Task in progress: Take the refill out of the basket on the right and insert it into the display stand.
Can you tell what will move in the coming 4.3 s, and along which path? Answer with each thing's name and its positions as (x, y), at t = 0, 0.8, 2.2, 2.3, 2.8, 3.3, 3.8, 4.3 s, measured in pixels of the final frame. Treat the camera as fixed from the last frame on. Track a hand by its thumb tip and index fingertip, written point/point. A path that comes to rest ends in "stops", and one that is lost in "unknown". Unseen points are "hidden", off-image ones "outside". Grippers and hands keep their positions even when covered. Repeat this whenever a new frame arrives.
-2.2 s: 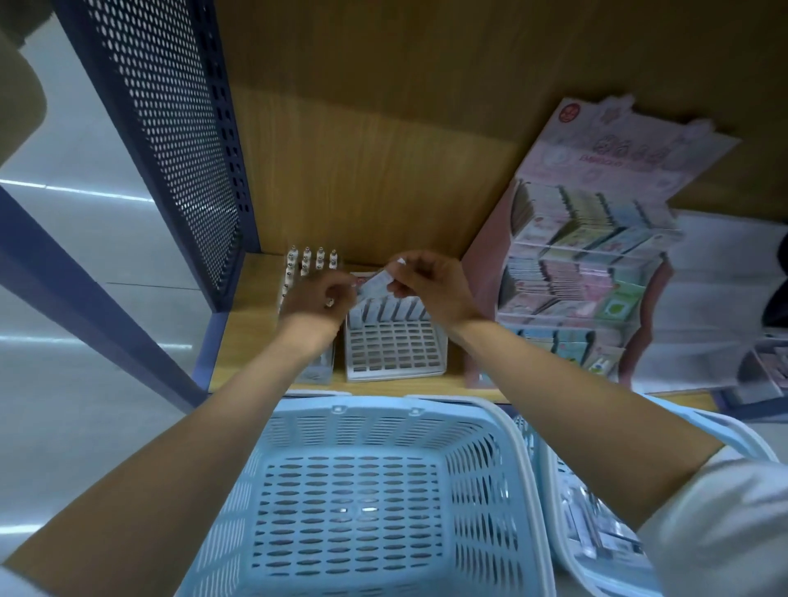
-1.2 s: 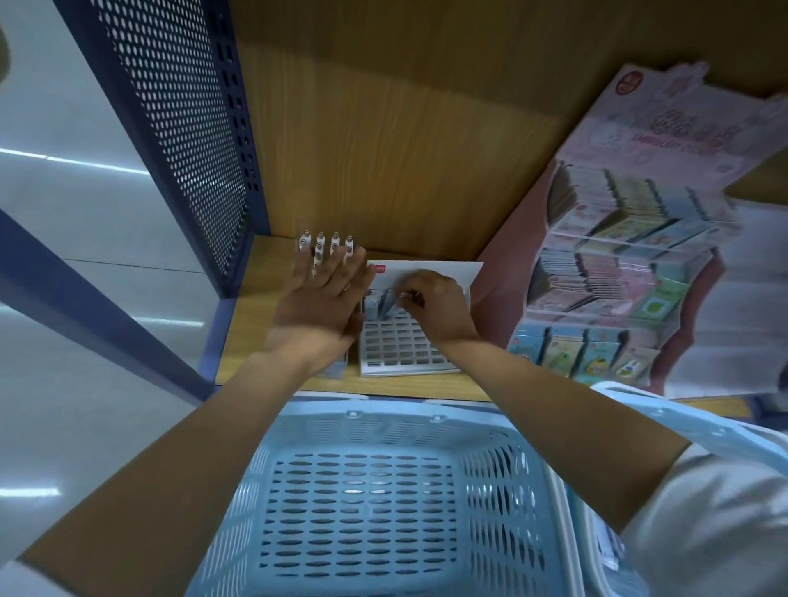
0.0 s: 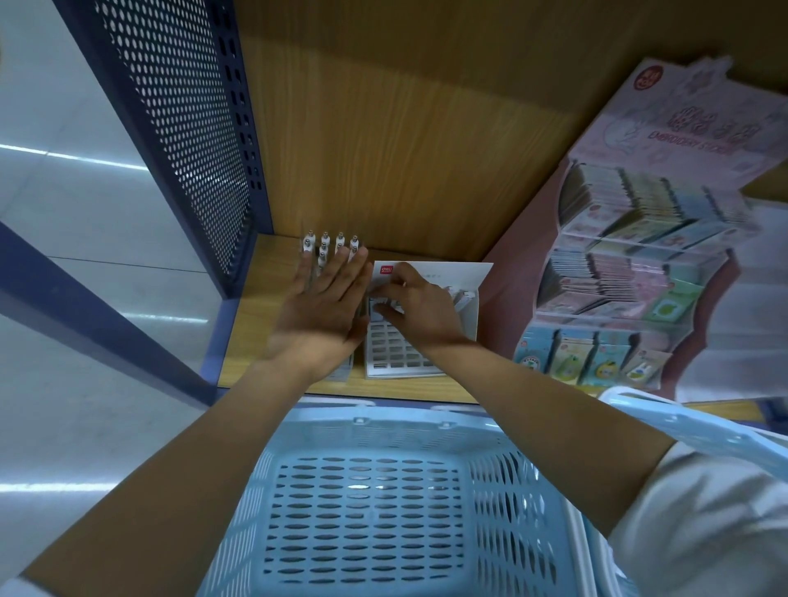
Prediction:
slim white refill case: (387, 304) (403, 312) stops
slim white refill case: hidden hidden hidden hidden (635, 486) (697, 483) (660, 486) (713, 374)
slim white refill case: hidden hidden hidden hidden (622, 496) (681, 501) (651, 506) (686, 414)
slim white refill case: hidden hidden hidden hidden (622, 496) (681, 501) (651, 506) (685, 410)
slim white refill case: hidden hidden (561, 515) (562, 521) (622, 496) (681, 501) (651, 506) (685, 410)
left hand: (365, 312)/(360, 263) (415, 306)/(401, 277) (640, 448)/(654, 393) (640, 447)/(654, 393) (645, 448)/(659, 393) (641, 447)/(655, 395) (635, 445)/(649, 396) (705, 404)/(686, 412)
right hand: (379, 308)/(376, 300) (441, 298)/(435, 287) (558, 547)/(553, 511) (556, 554)/(565, 534) (605, 483)/(609, 486) (666, 475)/(674, 501) (638, 477)/(624, 483) (699, 359)/(653, 362)

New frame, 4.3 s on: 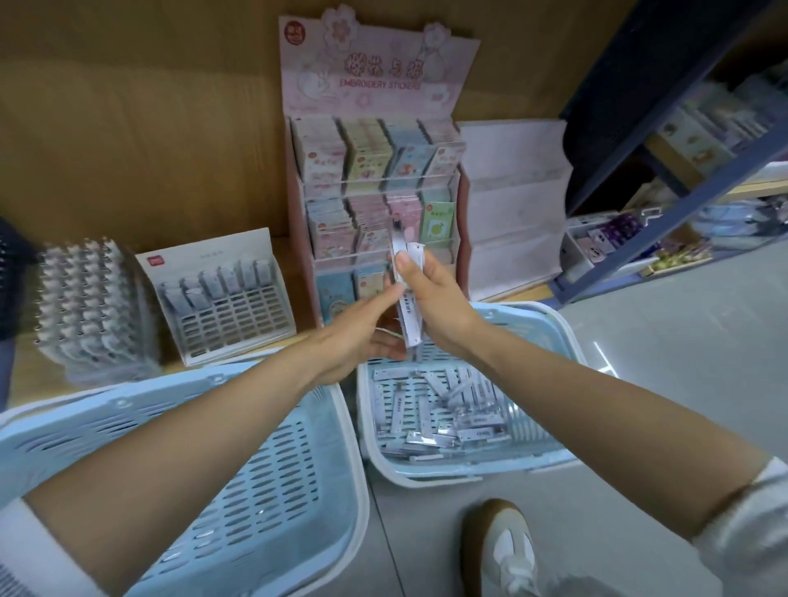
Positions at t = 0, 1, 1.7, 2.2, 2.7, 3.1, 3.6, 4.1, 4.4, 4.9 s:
slim white refill case: (415, 265) (313, 244) (226, 265) (224, 265) (217, 279) (208, 282) stops
slim white refill case: (408, 302) (258, 305) (203, 283) (153, 289) (106, 279) (111, 279) (109, 279) (110, 279) (131, 279) (172, 265)
slim white refill case: (406, 299) (257, 305) (181, 273) (137, 272) (89, 264) (91, 262) (88, 262) (89, 263) (103, 261) (117, 259)
slim white refill case: (406, 299) (257, 305) (181, 273) (135, 272) (89, 264) (89, 262) (87, 262) (87, 263) (103, 261) (117, 259)
left hand: (410, 288)/(418, 302) (252, 280)/(271, 305) (201, 255)/(205, 285) (153, 258)/(167, 274) (111, 251)/(126, 272) (107, 255)/(125, 275) (109, 255)/(127, 277) (112, 256)/(124, 276) (138, 254)/(146, 281) (130, 252)/(153, 263)
right hand: (393, 255)/(382, 270) (284, 244)/(287, 247) (191, 293)/(213, 284) (223, 255)/(219, 267) (231, 273)/(227, 264) (220, 278)/(212, 270) (217, 283)/(213, 279) (208, 281)/(209, 275) (206, 262)/(204, 260) (205, 253)/(205, 251)

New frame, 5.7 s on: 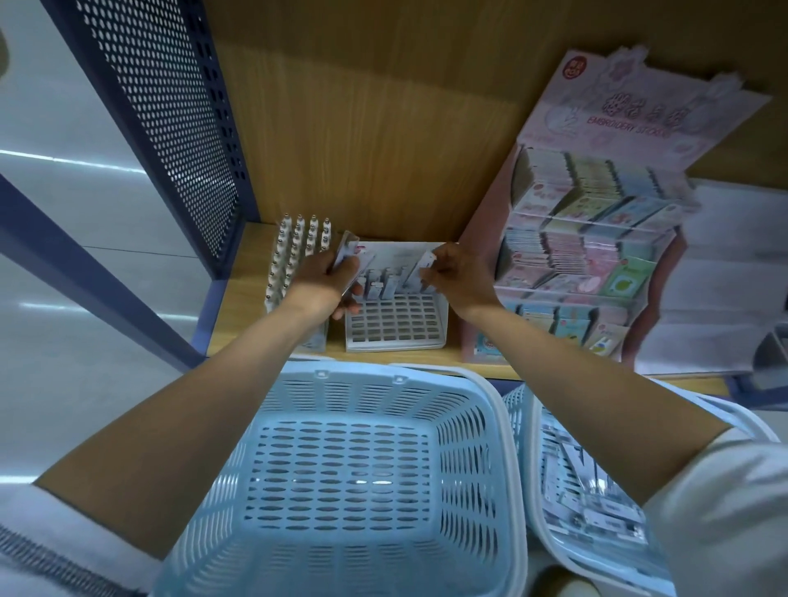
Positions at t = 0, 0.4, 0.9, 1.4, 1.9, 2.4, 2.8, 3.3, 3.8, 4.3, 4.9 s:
slim white refill case: (419, 271) (411, 282) (408, 283) stops
slim white refill case: (350, 259) (345, 255) (341, 254) (344, 258) (351, 259) (403, 277) (418, 274) (441, 265) (422, 278) stops
slim white refill case: (345, 252) (344, 251) (339, 250) (341, 252) (348, 252) (375, 263) (390, 263) (372, 254) stops
left hand: (355, 256)/(359, 267) (357, 258)/(360, 272) (363, 254)/(361, 269) (362, 255)/(360, 269) (359, 259)/(363, 269) (382, 271)/(387, 278) (394, 273)/(399, 277) (378, 262)/(388, 276) (361, 259)/(365, 270) stops
right hand: (419, 272)/(427, 265) (420, 284)/(420, 275) (415, 284)/(412, 268) (411, 277)/(412, 271) (414, 271)/(419, 265) (422, 264)/(418, 257) (433, 270)/(427, 256) (457, 251)/(461, 252) (438, 274)/(434, 273) (431, 275)/(428, 275) (430, 274)/(424, 269)

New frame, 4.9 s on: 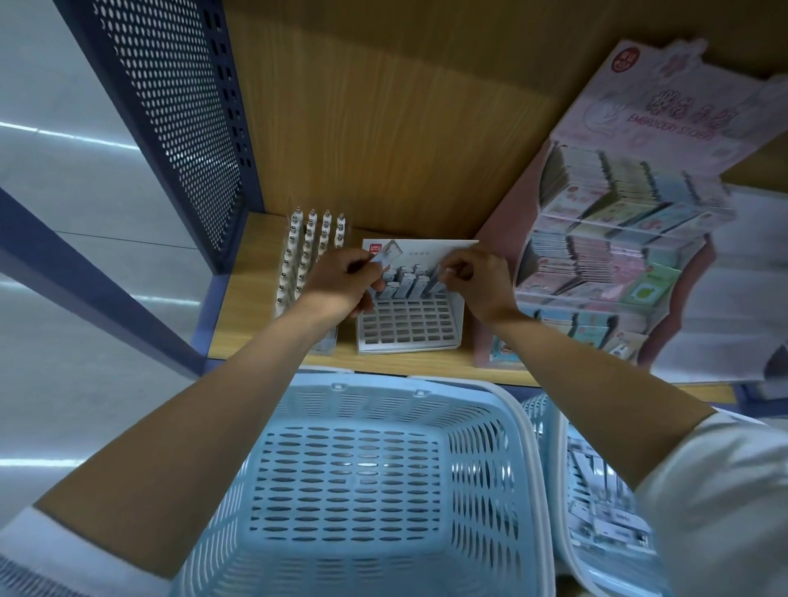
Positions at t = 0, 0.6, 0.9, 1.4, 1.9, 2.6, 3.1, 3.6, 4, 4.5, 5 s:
slim white refill case: (384, 257) (389, 262) (402, 275) (436, 290) (429, 280) (454, 271) (453, 287) (448, 288) stops
left hand: (375, 264)/(384, 271) (382, 270)/(390, 272) (412, 285)/(402, 267) (426, 280)/(423, 285) (415, 285)/(423, 281) (404, 294)/(409, 233) (404, 290)/(410, 234) (387, 292)/(400, 243) (389, 290)/(400, 241) (387, 286)/(396, 236) (396, 287)/(401, 249)
right hand: (446, 276)/(441, 271) (439, 280)/(435, 267) (417, 274)/(412, 262) (429, 275)/(421, 254) (448, 261)/(433, 244) (468, 259)/(468, 257) (463, 282)/(465, 277) (465, 280)/(460, 273) (460, 284)/(459, 277) (446, 278)/(456, 281) (451, 276)/(461, 267)

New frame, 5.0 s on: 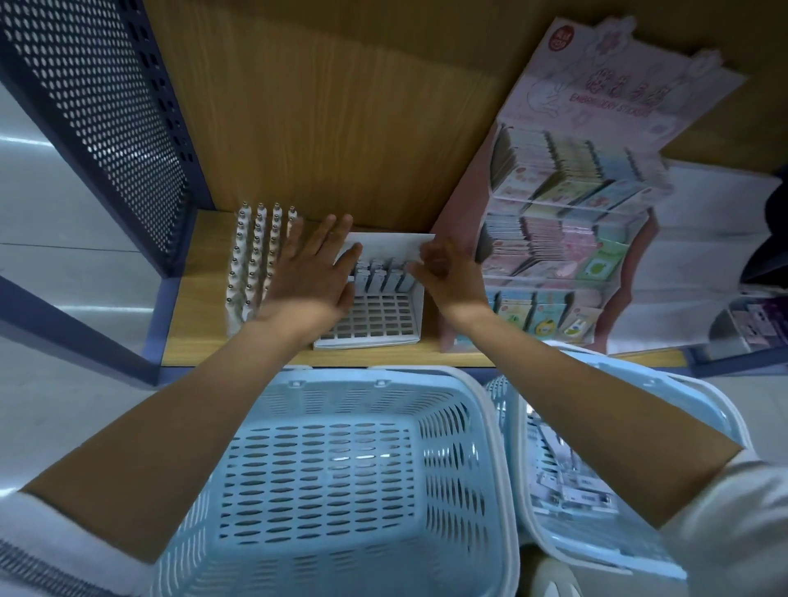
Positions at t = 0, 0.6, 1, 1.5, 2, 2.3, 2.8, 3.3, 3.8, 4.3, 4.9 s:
slim white refill case: hidden hidden hidden hidden hidden hidden (489, 488) (514, 438) (603, 292) (448, 260) (340, 282)
slim white refill case: hidden hidden hidden hidden hidden hidden (489, 488) (512, 437) (574, 338) (364, 243) (303, 244)
left hand: (353, 279)/(357, 239) (562, 399)/(579, 349) (561, 389)/(563, 353) (551, 395)/(551, 365) (551, 395)/(552, 365) (550, 394)/(554, 365) (546, 394)/(555, 364) (550, 393)/(555, 365) (579, 353)/(575, 338) (362, 261)/(361, 275) (299, 245)/(294, 255)
right hand: (410, 264)/(420, 255) (534, 430)/(537, 416) (494, 434)/(510, 398) (486, 463)/(489, 433) (470, 491)/(466, 442) (469, 487)/(463, 447) (477, 505)/(486, 488) (517, 452)/(507, 434) (583, 312)/(582, 297) (439, 264)/(449, 251) (342, 281)/(348, 270)

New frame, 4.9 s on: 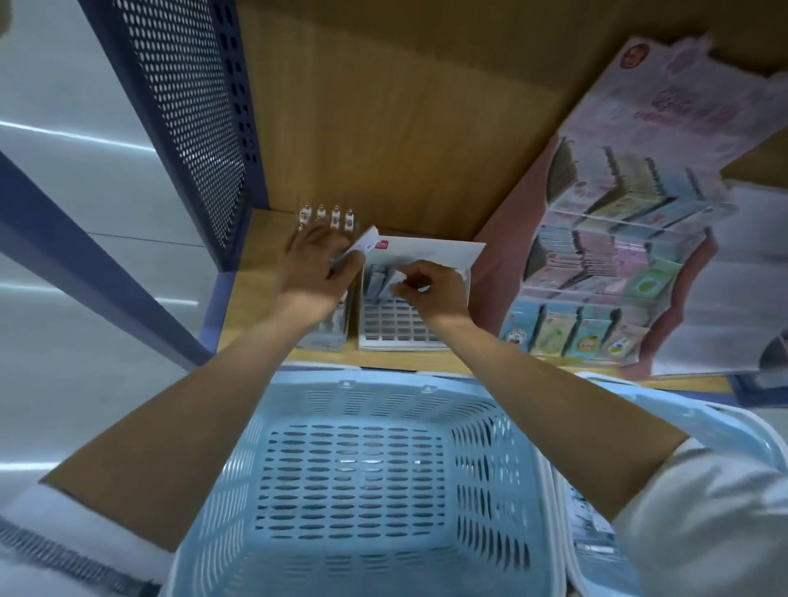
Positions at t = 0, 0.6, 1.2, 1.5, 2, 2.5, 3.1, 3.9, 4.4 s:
slim white refill case: (392, 284) (381, 284) (381, 285) (379, 283) (378, 282) (377, 286) (372, 284) stops
slim white refill case: (359, 246) (356, 247) (356, 248) (356, 248) (357, 247) (357, 247) (358, 248) (410, 254) (403, 282)
left hand: (359, 247)/(348, 256) (354, 248)/(344, 260) (355, 251)/(345, 260) (356, 253)/(345, 260) (357, 252)/(347, 257) (356, 252)/(347, 256) (357, 253)/(347, 259) (364, 256)/(361, 246) (353, 256)/(358, 230)
right hand: (392, 284)/(397, 273) (383, 286)/(389, 274) (388, 281)/(388, 278) (382, 282)/(385, 275) (386, 284)/(384, 272) (380, 286)/(377, 279) (378, 284)/(380, 277) (424, 248)/(420, 244) (413, 273)/(412, 277)

